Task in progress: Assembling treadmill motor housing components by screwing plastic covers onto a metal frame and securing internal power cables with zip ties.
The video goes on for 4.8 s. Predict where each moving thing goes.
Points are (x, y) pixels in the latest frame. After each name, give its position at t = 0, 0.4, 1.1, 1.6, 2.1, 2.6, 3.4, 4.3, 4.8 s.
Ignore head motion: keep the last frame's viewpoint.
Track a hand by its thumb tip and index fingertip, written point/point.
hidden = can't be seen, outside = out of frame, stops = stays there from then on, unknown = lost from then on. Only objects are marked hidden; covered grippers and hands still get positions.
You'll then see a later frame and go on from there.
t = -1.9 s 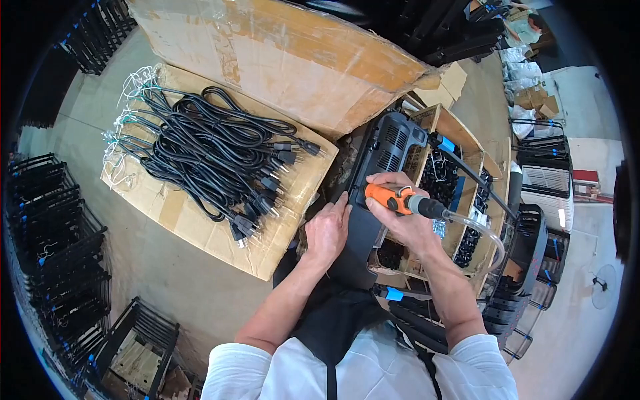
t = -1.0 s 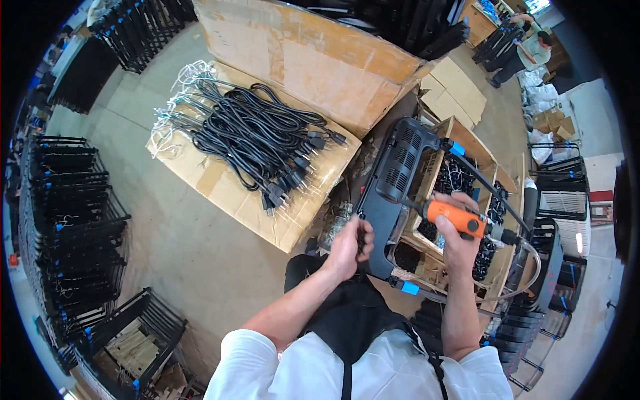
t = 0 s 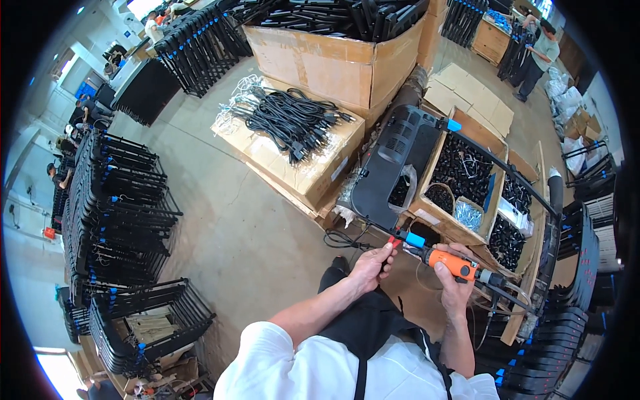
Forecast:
orange pneumatic screwdriver: (453, 265) (430, 265) (426, 251) (419, 235) (415, 232) (418, 228) (421, 231) (407, 233) (393, 223)
handful of black screws: (384, 267) (376, 263) (381, 267) hidden hidden hidden (368, 252) (370, 246) (364, 249)
left hand: (389, 245)/(393, 254) (380, 240)/(388, 246) (386, 245)/(391, 258) (350, 198)/(350, 190) (358, 207)/(348, 195) (357, 207)/(348, 195) (370, 234)/(381, 239) (371, 223)/(379, 228) (366, 232)/(374, 236)
right hand: (438, 266)/(453, 246) (413, 265)/(429, 246) (409, 250)/(424, 231) (402, 238)/(412, 217) (399, 237)/(404, 217) (402, 233)/(405, 218) (401, 236)/(405, 217) (389, 237)/(397, 216) (377, 228)/(382, 212)

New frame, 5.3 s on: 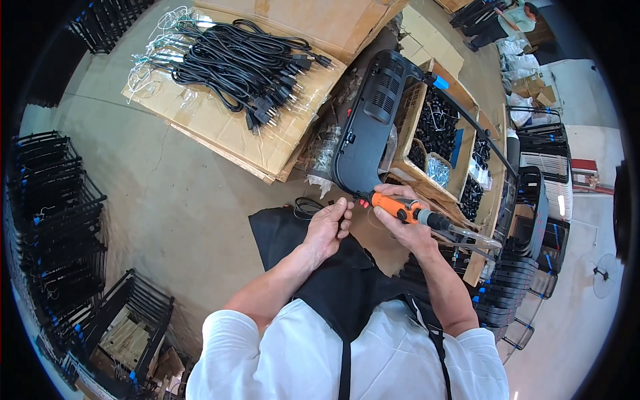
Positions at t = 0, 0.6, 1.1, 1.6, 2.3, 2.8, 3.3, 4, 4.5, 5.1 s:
orange pneumatic screwdriver: (398, 209) (424, 191) (405, 166) (386, 158) (379, 155) (465, 153) (477, 136) (479, 106) (462, 69) (450, 60)
handful of black screws: (340, 226) (349, 197) (347, 193) (339, 202) (341, 209) (384, 162) (407, 142) (420, 122) (417, 134) (409, 130)
left hand: (343, 200)/(350, 206) (346, 168)/(358, 173) (351, 169)/(362, 170) (348, 186)/(360, 173) (346, 187)/(353, 182) (382, 136)/(383, 134) (405, 120)/(404, 119) (416, 102)/(423, 103) (411, 115)/(421, 122) (407, 113)/(414, 117)
right hand: (378, 210)/(384, 194) (401, 195)/(414, 169) (383, 169)/(394, 144) (363, 164)/(369, 144) (360, 163)/(363, 141) (449, 158)/(456, 134) (462, 137)/(468, 119) (464, 102)/(471, 91) (450, 65)/(454, 58) (437, 63)/(437, 59)

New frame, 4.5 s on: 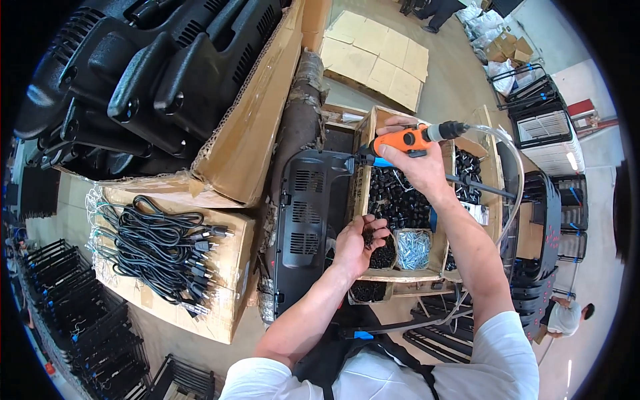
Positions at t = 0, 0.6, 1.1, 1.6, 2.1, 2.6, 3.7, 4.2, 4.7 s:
orange pneumatic screwdriver: (404, 142) (386, 130) (390, 133) (399, 143) (389, 138) (371, 121) (346, 121) (343, 172) (300, 163)
handful of black screws: (369, 237) (358, 237) (357, 227) (352, 185) (347, 178) (355, 184) (331, 211) (323, 195) (316, 195)
left hand: (357, 216)/(372, 218) (352, 214)/(363, 214) (353, 204)/(362, 205) (333, 160)/(344, 164) (333, 154)/(340, 151) (338, 163)/(351, 161) (318, 187)/(329, 191) (301, 174)/(311, 174) (296, 178)/(304, 176)
right hand: (383, 148)/(390, 125) (365, 148)/(366, 134) (367, 150)/(368, 137) (374, 156)/(376, 124) (368, 150)/(370, 119) (351, 135)/(354, 106) (329, 142)/(331, 123) (332, 183)/(332, 145) (295, 177)/(292, 150)

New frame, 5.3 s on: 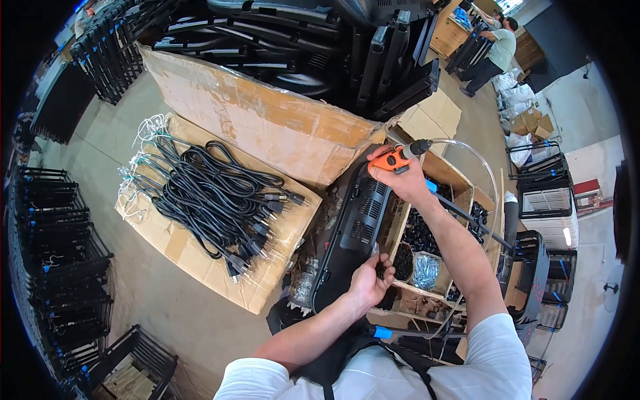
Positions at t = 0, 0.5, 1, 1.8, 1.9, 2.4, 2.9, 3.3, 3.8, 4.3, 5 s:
orange pneumatic screwdriver: (392, 159) (390, 156) (502, 340) (411, 308) stops
metal frame with vented black housing: (356, 235) (356, 235) (356, 235) (396, 258) (392, 262) (391, 278) (351, 270) (151, 282) (145, 360) (125, 328) outside
handful of black screws: (381, 270) (374, 288) (383, 293) hidden hidden hidden hidden hidden hidden hidden hidden
left hand: (376, 254)/(384, 256) (374, 270)/(382, 275) (391, 284)/(392, 286) (391, 323)/(370, 321) (390, 323)/(369, 321) (406, 325)/(401, 323) (365, 313)/(372, 309) (249, 353)/(255, 337) (136, 272)/(134, 262) (151, 235)/(147, 226) (241, 313)/(237, 314)
right hand: (372, 172)/(376, 159) (368, 167)/(372, 152) (483, 334)/(497, 315) (402, 314)/(399, 314) (400, 314)/(396, 314) (460, 202)/(461, 193) (465, 189)/(467, 192) (536, 395)/(558, 368) (294, 355)/(292, 349) (261, 312)/(264, 303) (360, 367)/(362, 367)

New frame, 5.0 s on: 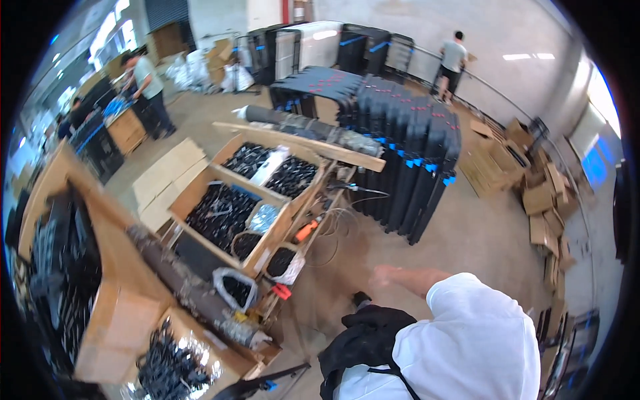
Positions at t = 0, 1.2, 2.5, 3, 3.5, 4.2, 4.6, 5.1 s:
bare black metal frame with blue tape: hidden (459, 195) (281, 187) (273, 221) (267, 245) (282, 223) stops
black pneumatic drill: (341, 186) (341, 186) (341, 186) (341, 186) (328, 193) (392, 157) (385, 123) (382, 124)
left hand: (296, 387)/(299, 390) (468, 198)/(466, 205) (228, 319)/(230, 323) (225, 338)/(222, 343) (211, 328)/(199, 332) (350, 143)/(351, 144) (384, 117)/(388, 121) (382, 121)/(384, 124)
right hand: (370, 284)/(375, 279) (468, 229)/(461, 237) (399, 131)/(395, 132) (361, 169)/(357, 167) (328, 201)/(332, 194) (395, 168)/(398, 170) (387, 135)/(393, 140) (384, 135)/(392, 141)

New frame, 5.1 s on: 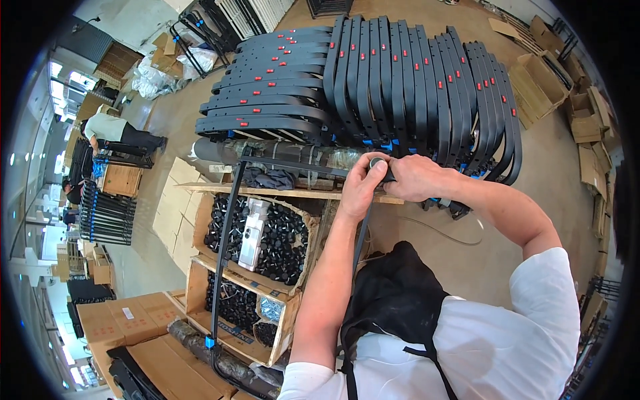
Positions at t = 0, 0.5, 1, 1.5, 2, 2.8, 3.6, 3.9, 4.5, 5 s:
black pneumatic drill: (384, 170) (387, 174) (326, 159) (212, 145) (211, 147) (215, 150) (186, 232) (185, 274) stops
left hand: (383, 163)/(388, 158) (384, 163)/(389, 159) (324, 140)/(332, 137) (205, 136)/(212, 132) (203, 139)/(212, 136) (205, 142)/(216, 140) (177, 222)/(184, 218) (176, 266)/(184, 262) stops
right hand: (392, 186)/(408, 184) (398, 192)/(406, 190) (337, 175)/(349, 171) (224, 153)/(233, 151) (224, 153)/(234, 152) (230, 159)/(237, 156) (200, 236)/(209, 229) (199, 276)/(208, 269) (201, 277)/(213, 270) (206, 277)/(210, 272)

